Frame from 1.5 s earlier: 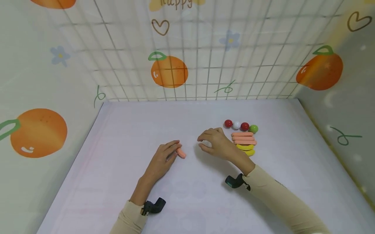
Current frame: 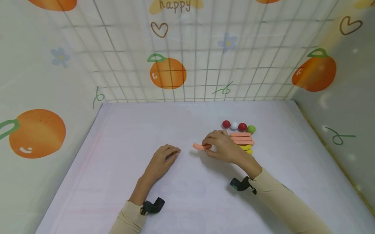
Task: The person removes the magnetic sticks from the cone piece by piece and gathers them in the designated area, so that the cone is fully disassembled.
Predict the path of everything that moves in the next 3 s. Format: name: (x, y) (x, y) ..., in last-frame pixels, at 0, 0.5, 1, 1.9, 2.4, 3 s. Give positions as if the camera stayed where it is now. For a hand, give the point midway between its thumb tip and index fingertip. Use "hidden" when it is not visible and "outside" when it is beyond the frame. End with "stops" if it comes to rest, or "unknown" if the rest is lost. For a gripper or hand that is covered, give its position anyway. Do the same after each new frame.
curved pink magnetic stick: (201, 147) (222, 144) (232, 145) (244, 150) (249, 153) (251, 156)
left hand: (178, 153) (178, 153) (178, 153) (198, 150) (222, 151) (236, 153)
right hand: (205, 150) (224, 147) (234, 150) (247, 154) (251, 156) (253, 159)

